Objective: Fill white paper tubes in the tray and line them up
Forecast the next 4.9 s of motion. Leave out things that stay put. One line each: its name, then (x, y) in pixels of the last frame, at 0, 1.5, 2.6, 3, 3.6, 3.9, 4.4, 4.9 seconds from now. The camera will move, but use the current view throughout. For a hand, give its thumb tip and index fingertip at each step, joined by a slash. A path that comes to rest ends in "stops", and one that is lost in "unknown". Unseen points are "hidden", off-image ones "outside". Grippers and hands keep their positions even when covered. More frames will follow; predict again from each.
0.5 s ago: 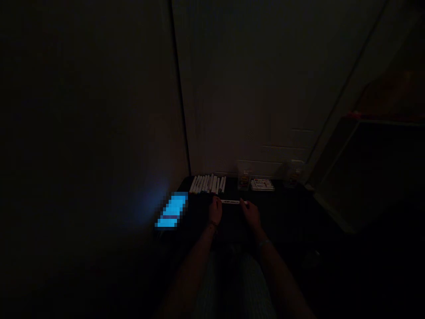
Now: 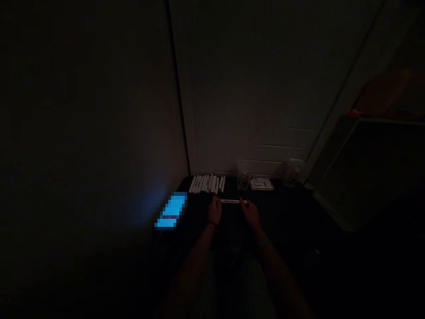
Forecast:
right hand: (242, 201)/(241, 206) (242, 202)/(242, 209) (243, 201)/(242, 208) (244, 201)/(243, 207) (247, 199)/(244, 202) (245, 200)/(245, 198) (242, 201)/(244, 206) (240, 202)/(241, 205)

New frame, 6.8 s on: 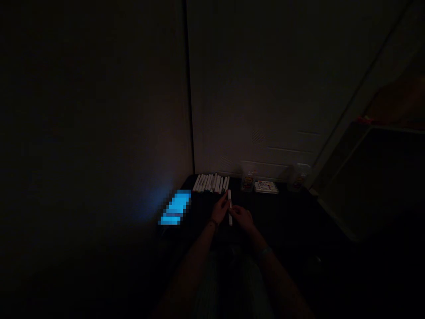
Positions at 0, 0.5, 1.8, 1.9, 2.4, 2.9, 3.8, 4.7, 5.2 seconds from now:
white paper tube: (230, 207) (228, 206) (231, 203) (235, 202) (245, 203) (245, 202) (231, 207) (233, 206) (239, 201)
left hand: (230, 201)/(227, 192) (229, 200)/(226, 192) (226, 198)/(222, 194) (227, 199)/(225, 199) (236, 206)/(236, 211) (240, 212)/(238, 215) (232, 207)/(235, 203) (231, 207)/(234, 201) (234, 205)/(234, 203)
right hand: (230, 209)/(229, 211) (229, 212)/(228, 209) (238, 206)/(236, 201) (242, 204)/(241, 201) (248, 201)/(245, 199) (247, 202)/(243, 198) (231, 209)/(230, 203) (233, 208)/(231, 202) (246, 201)/(247, 197)

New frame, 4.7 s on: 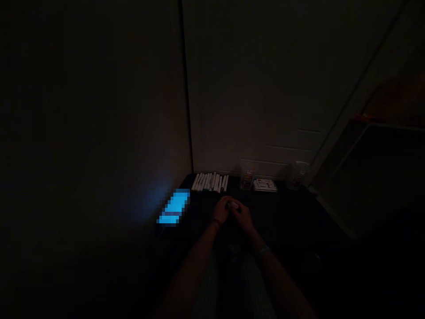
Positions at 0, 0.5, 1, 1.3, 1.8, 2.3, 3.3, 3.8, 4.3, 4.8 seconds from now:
white paper tube: (232, 205) (238, 200) (234, 201) (233, 202) (233, 201) (234, 201) (234, 201) (234, 201) (235, 200) (240, 198)
left hand: (230, 206)/(234, 200) (233, 203)/(233, 202) (233, 203)/(233, 202) (238, 208)/(238, 205) (238, 208)/(238, 204) (233, 204)/(236, 202) (233, 204)/(236, 201) (233, 203)/(236, 201) (228, 199)/(229, 195) (232, 202)/(234, 209)
right hand: (232, 207)/(230, 201) (245, 200)/(246, 196) (236, 204)/(234, 198) (233, 209)/(232, 199) (234, 208)/(232, 198) (233, 205)/(232, 198) (234, 205)/(232, 198) (234, 204)/(232, 198) (236, 202)/(234, 198) (246, 197)/(241, 198)

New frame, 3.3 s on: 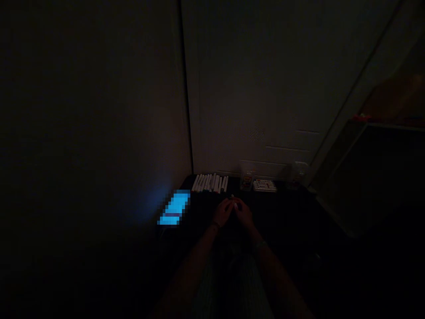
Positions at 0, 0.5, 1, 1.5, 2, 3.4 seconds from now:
left hand: (233, 204)/(236, 202) (233, 204)/(236, 202) (228, 200)/(229, 195) (232, 202)/(234, 210) (235, 203)/(234, 208) (231, 201)/(232, 203)
right hand: (235, 205)/(233, 199) (234, 205)/(232, 199) (236, 202)/(234, 198) (246, 198)/(241, 198) (252, 198)/(247, 198) (251, 169)/(252, 167)

